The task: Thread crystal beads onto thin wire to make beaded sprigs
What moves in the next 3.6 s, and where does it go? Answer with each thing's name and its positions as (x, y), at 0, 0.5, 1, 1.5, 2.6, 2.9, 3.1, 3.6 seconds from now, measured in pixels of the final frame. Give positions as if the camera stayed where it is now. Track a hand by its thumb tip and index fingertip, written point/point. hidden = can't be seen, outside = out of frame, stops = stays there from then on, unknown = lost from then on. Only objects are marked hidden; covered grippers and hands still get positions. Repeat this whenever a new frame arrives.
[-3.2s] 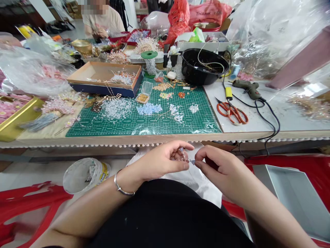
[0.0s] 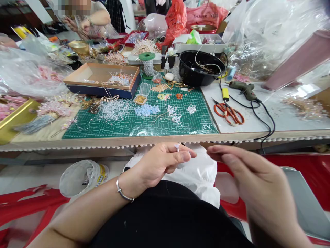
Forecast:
beaded wire sprig with pale blue crystals: (178, 149) (184, 157) (184, 165) (181, 168) (182, 168) (183, 164) (184, 162) (194, 173)
left hand: (193, 154)/(194, 158) (200, 166)/(200, 167) (195, 176)/(202, 176) (194, 180)/(201, 179) (196, 181)/(201, 180) (195, 174)/(199, 174) (195, 171)/(198, 169) (197, 170)/(190, 175)
right hand: (228, 158)/(218, 151) (242, 166)/(238, 169) (224, 184)/(227, 183) (228, 188)/(229, 202) (218, 184)/(216, 193) (209, 178)/(203, 178) (205, 177)/(199, 179) (208, 175)/(204, 179)

